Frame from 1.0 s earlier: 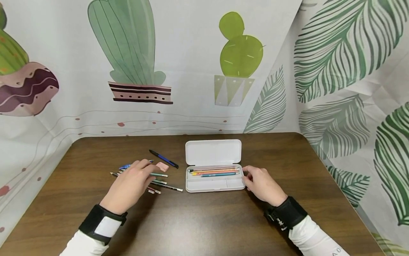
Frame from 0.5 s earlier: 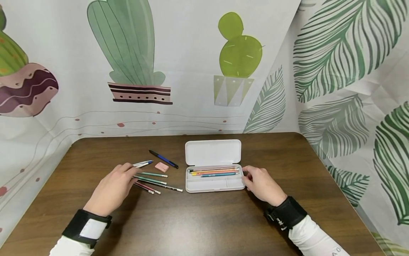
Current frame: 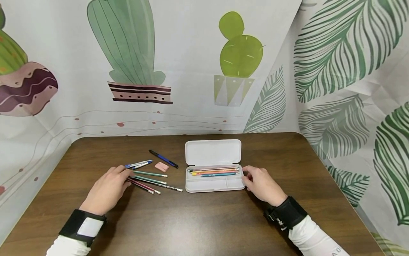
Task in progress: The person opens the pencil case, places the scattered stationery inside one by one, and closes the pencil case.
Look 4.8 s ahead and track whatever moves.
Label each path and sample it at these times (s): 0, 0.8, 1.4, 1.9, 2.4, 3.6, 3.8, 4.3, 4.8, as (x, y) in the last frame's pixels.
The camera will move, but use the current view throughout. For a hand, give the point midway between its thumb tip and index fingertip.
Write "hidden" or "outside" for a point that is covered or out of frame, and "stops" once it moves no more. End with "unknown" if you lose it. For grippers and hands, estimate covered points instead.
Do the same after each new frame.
dark brown pencil: (138, 186) (137, 189) (137, 189) (137, 190) (138, 189) (149, 180) (152, 177) (157, 173) (165, 172)
left hand: (129, 180) (128, 184) (128, 185) (128, 186) (127, 186) (137, 181) (139, 179) (146, 176) (153, 173)

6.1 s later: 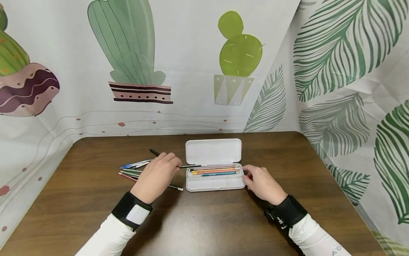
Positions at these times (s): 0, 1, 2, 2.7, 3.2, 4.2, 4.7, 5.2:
dark brown pencil: (186, 166) (205, 165) (218, 165) (221, 168) (222, 170) hidden hidden hidden
left hand: (176, 168) (191, 166) (208, 170) (212, 173) (214, 173) (212, 173) (210, 171) (205, 170)

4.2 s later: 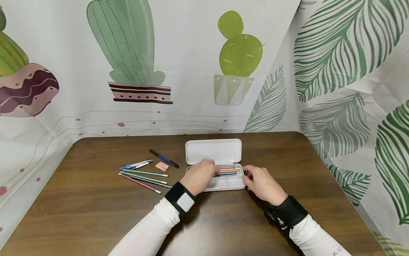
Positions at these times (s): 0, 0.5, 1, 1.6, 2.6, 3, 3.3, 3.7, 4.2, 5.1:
left hand: (213, 173) (210, 171) (205, 170) (186, 170) (146, 175) (137, 179) (135, 182) (135, 184) stops

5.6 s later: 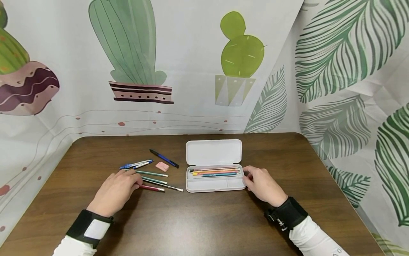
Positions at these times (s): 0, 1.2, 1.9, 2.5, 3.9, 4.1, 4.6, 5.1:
red pencil: (146, 187) (153, 181) (161, 179) (169, 175) (199, 169) (203, 168) (211, 168) (217, 169)
left hand: (136, 185) (144, 182) (150, 179) (159, 176) (186, 169) (188, 169) (197, 169) (205, 168)

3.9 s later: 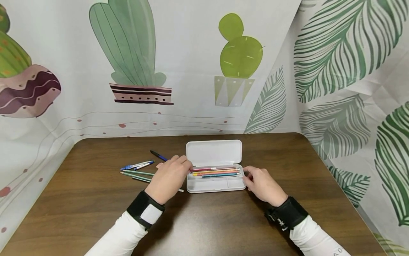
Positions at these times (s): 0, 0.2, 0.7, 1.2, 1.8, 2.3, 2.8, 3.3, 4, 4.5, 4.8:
red pencil: (199, 169) (203, 168) (211, 168) (217, 169) (221, 173) (222, 174) (221, 175) (215, 175) stops
left hand: (186, 170) (188, 170) (197, 170) (205, 169) (213, 172) (213, 173) (213, 173) (212, 172) (203, 173) (191, 174) (183, 174)

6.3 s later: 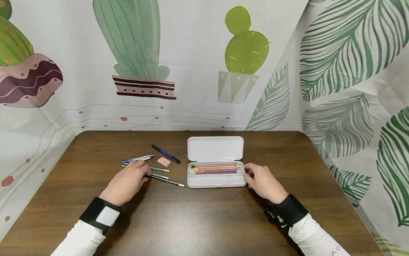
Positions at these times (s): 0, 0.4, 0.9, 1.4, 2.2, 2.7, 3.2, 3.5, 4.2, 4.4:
black patterned pencil: (159, 178) (159, 179) (159, 180) (159, 183) (161, 180) (164, 177) (170, 174) (174, 173) (181, 171) (184, 170)
left hand: (145, 177) (146, 178) (145, 179) (144, 180) (145, 179) (148, 177) (153, 175) (157, 174) (165, 170) (166, 170)

